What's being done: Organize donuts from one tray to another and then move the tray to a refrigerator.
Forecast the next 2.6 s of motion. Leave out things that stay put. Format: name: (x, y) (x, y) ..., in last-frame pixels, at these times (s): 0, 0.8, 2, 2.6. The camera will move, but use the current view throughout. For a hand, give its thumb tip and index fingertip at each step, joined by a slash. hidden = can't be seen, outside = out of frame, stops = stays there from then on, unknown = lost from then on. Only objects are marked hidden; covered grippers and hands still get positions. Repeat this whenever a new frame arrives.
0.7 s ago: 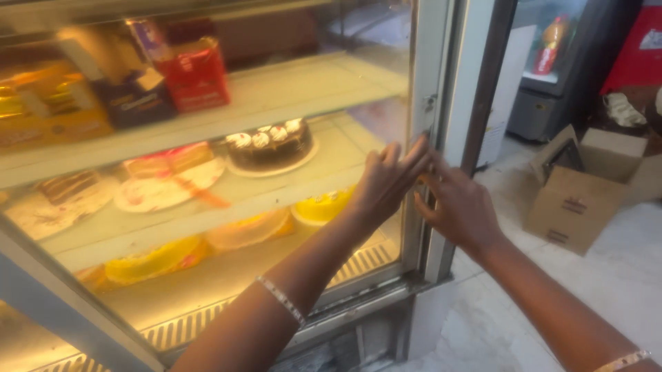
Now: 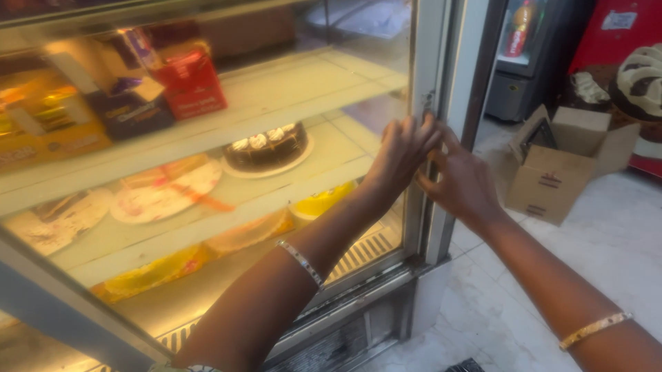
sliding glass refrigerator door: (233, 160) (222, 168) outside outside
left hand: (395, 168)/(427, 129) (415, 175)/(411, 140) (200, 232)/(199, 211) (210, 247)/(198, 223)
right hand: (417, 175)/(430, 162) (406, 200)/(416, 171) (338, 231)/(326, 190) (392, 195)/(385, 179)

